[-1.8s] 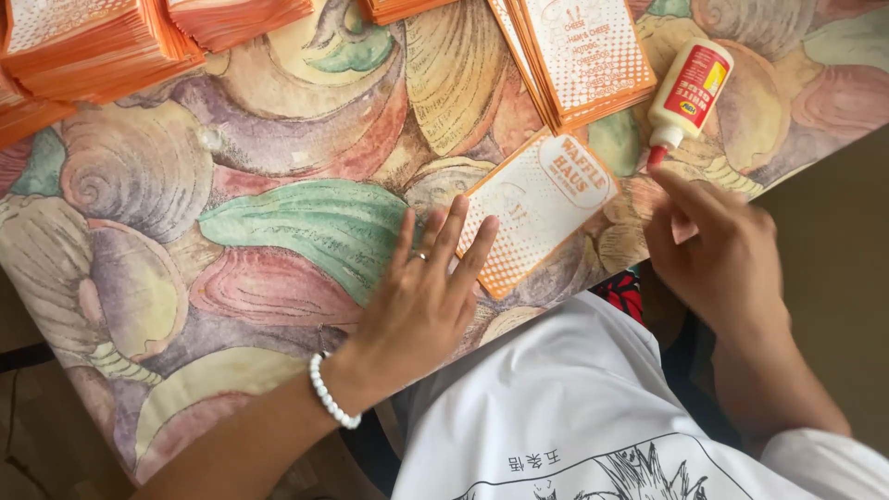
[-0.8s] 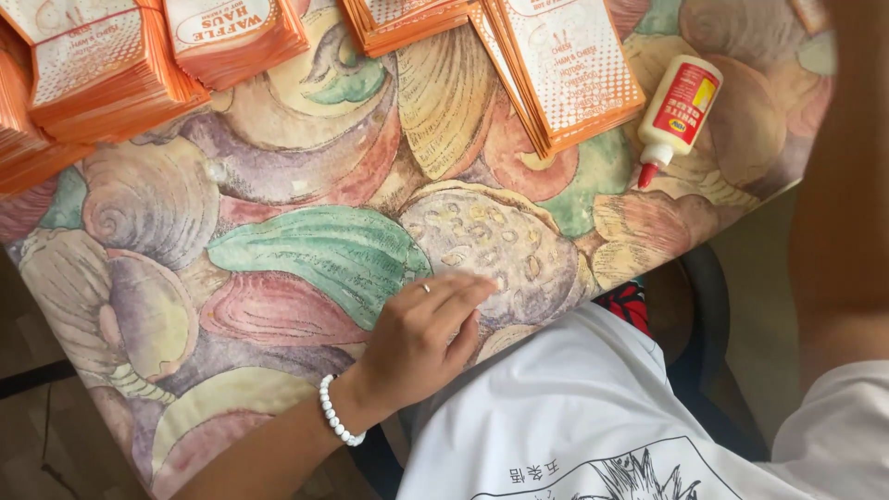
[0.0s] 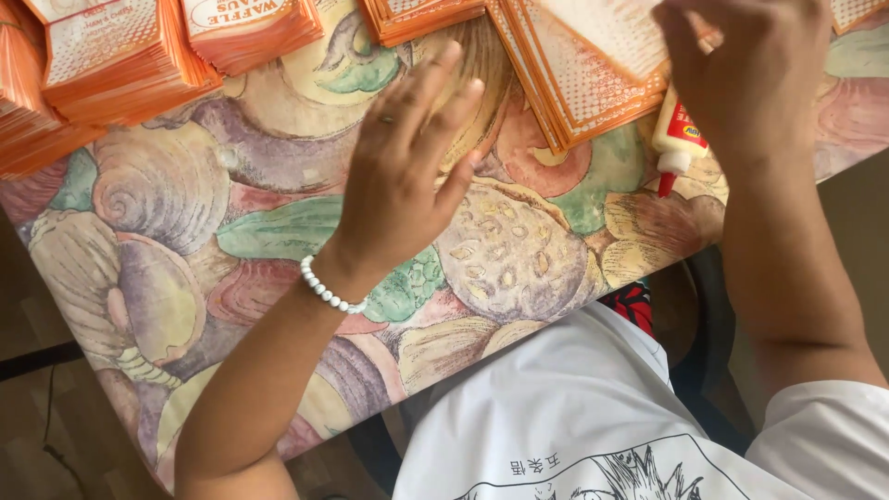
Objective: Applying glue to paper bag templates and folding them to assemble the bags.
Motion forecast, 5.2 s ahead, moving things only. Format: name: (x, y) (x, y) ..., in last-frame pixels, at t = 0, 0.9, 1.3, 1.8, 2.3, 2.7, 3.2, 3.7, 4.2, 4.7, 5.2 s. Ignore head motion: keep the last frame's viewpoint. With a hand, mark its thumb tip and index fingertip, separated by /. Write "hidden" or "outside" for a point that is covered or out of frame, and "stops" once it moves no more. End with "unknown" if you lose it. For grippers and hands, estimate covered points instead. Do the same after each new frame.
orange and white paper bag: (611, 28) (470, 156) (469, 155) (465, 161) stops
white glue bottle: (681, 132) (681, 132) (699, 117) (537, 257) (567, 232) (528, 262) (514, 272) (520, 268) (553, 236) (529, 256) (579, 205)
left hand: (473, 146)/(476, 83) (440, 245)/(443, 203) (440, 247)/(463, 205) (451, 264)/(468, 209) (454, 270)/(466, 209) (454, 267)/(467, 211) (460, 272)/(466, 208) stops
right hand: (657, 11)/(657, 36) (666, 86)/(718, 57) (686, 104)/(704, 98) (510, 258)/(535, 222) (554, 216)/(586, 201) (518, 246)/(560, 241) (505, 252)/(529, 234) (515, 250)/(540, 237) (546, 213)/(578, 221) (522, 241)/(547, 234) (573, 181)/(598, 185)

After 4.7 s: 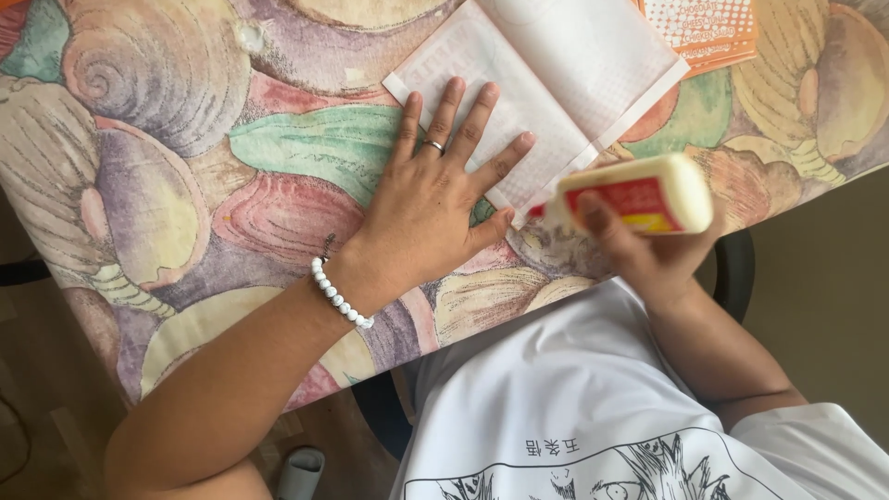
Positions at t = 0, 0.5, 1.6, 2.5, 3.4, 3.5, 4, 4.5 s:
orange and white paper bag: (535, 81) (538, 82) (454, 94) (450, 100) (449, 102) (450, 102) (450, 100) (451, 94)
white glue bottle: (629, 199) (700, 143) (733, 109) (619, 166) (616, 168) (657, 134) (699, 93) (692, 95)
left hand: (515, 215)/(538, 135) (514, 215)/(537, 137) (477, 183)/(495, 147) (475, 228)/(497, 150) stops
right hand: (593, 188)/(617, 184) (663, 124)/(685, 135) (720, 117)/(704, 106) (563, 170)/(590, 151) (564, 170)/(595, 147) (602, 134)/(642, 131) (643, 88)/(693, 94) (632, 92)/(659, 100)

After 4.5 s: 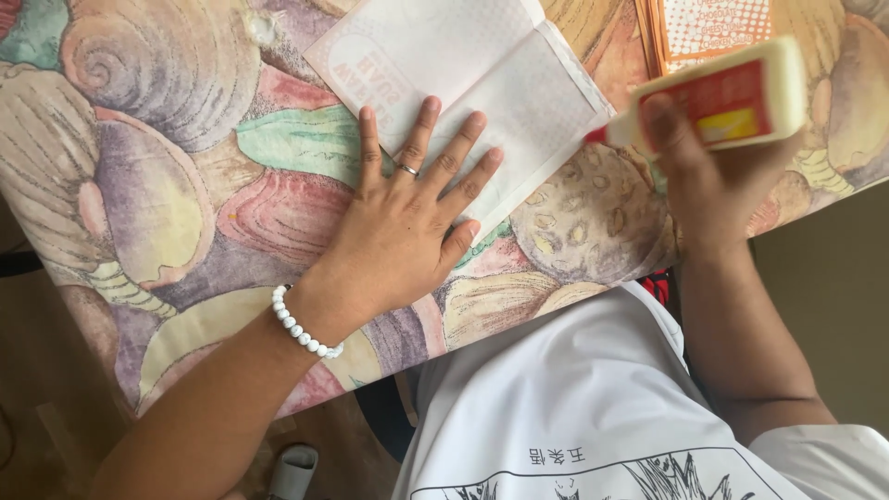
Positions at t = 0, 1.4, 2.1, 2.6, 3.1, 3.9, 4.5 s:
orange and white paper bag: (461, 94) (490, 118) (542, 170) (585, 233) (655, 136) (721, 163) (738, 178)
white glue bottle: (708, 103) (734, 92) (759, 85) stops
left hand: (482, 226)/(504, 150) (478, 218)/(507, 213) (455, 230)/(489, 224) (544, 136)/(540, 195) (578, 157)/(576, 152) (679, 132)/(682, 108) (685, 161)/(691, 124)
right hand: (646, 97)/(671, 106) (647, 105)/(721, 57) (571, 128)/(558, 102) (705, 187)/(593, 144) (795, 171)/outside (738, 137)/(846, 30) (759, 175)/(761, 90)

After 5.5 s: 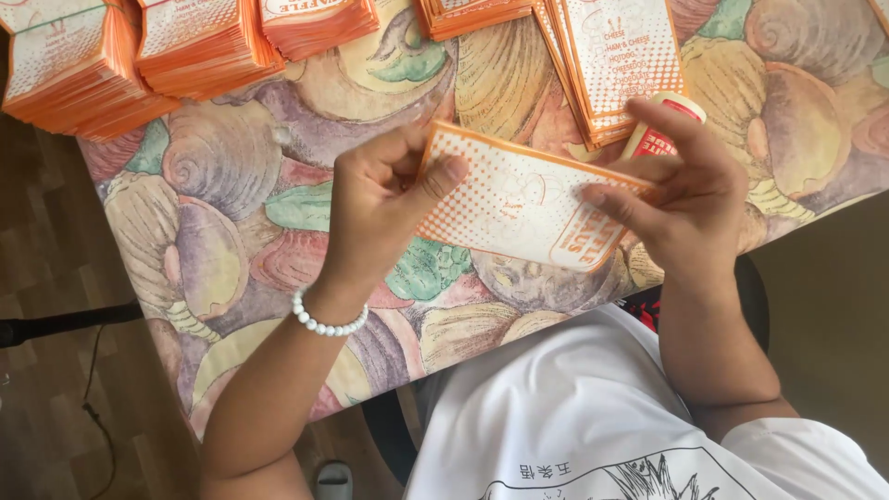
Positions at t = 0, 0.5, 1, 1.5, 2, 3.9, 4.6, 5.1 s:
orange and white paper bag: (528, 199) (546, 182) (531, 185) (497, 209) (490, 211) outside outside outside
stack of paper bag templates: (611, 62) (611, 62) (611, 62) (611, 62) (611, 62) (611, 62) (663, 2) outside
left hand: (454, 160)/(452, 153) (450, 150)/(448, 139) (435, 158)/(435, 158) (463, 278)/(454, 208) (433, 286)/(433, 222) (491, 217)/(493, 192) outside (601, 26)/outside
right hand: (588, 201)/(643, 105) (614, 166)/(691, 78) (594, 132)/(621, 80) (505, 149)/(494, 145) (536, 156)/(533, 156) outside/(783, 4) outside (661, 31)/outside

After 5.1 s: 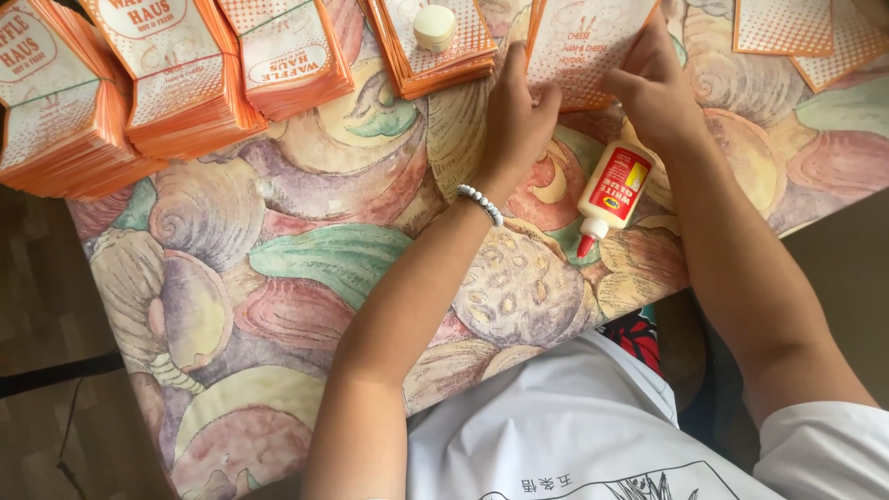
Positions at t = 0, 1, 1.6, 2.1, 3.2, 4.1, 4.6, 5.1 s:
stack of paper bag templates: (583, 49) (574, 53) (567, 116) stops
orange and white paper bag template: hidden (582, 46) (536, 67) (493, 145) (488, 165) stops
left hand: (550, 80)/(537, 52) (566, 125)/(570, 100) (469, 118)/(513, 84) (469, 239)/(460, 208) (479, 254)/(505, 217) (479, 254)/(512, 223) stops
right hand: (602, 84)/outside (618, 67)/(641, 39) (526, 121)/(539, 139) (544, 191)/(530, 156) (785, 221)/(798, 184) (590, 199)/(665, 195) (586, 191)/(643, 189) (590, 186)/(643, 181)

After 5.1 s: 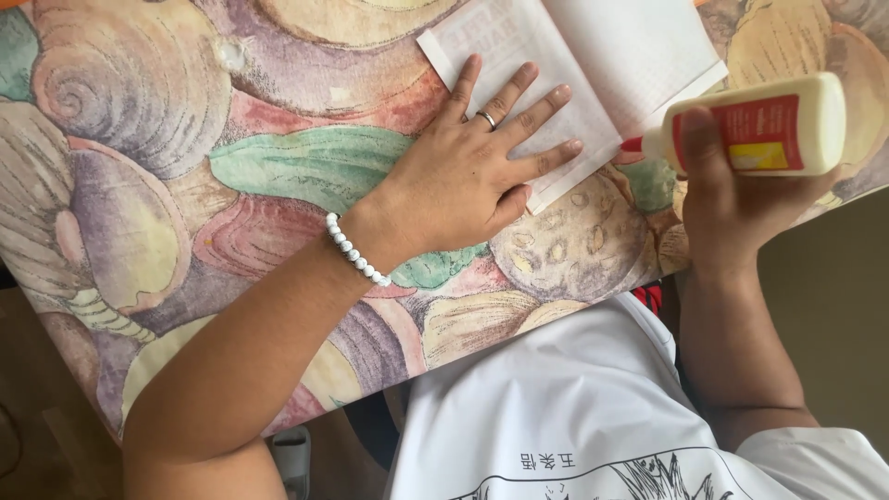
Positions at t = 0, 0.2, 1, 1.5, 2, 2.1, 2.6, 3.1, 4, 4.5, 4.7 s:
white glue bottle: (745, 128) (662, 180) (696, 148) (820, 103) (750, 145) (682, 177) (692, 154) (685, 155) (772, 84) (730, 108) (778, 79)
orange and white paper bag template: (572, 69) (571, 68) (575, 68) (488, 112) (513, 85) (513, 86) (507, 97) stops
left hand: (536, 187)/(581, 147) (533, 190)/(580, 148) (533, 183)/(581, 147) (506, 217)/(530, 186) (551, 161)/(575, 130) (563, 187)/(579, 130) (548, 204)/(579, 132) stops
right hand: (697, 111)/(777, 111) (607, 169)/(640, 150) (644, 134)/(674, 140) (852, 66)/(843, 63) (715, 141)/(747, 115) (632, 173)/(661, 151) (638, 144)/(661, 137) (629, 145)/(656, 144) (721, 65)/(731, 87) (670, 100)/(691, 96) (722, 60)/(737, 76)

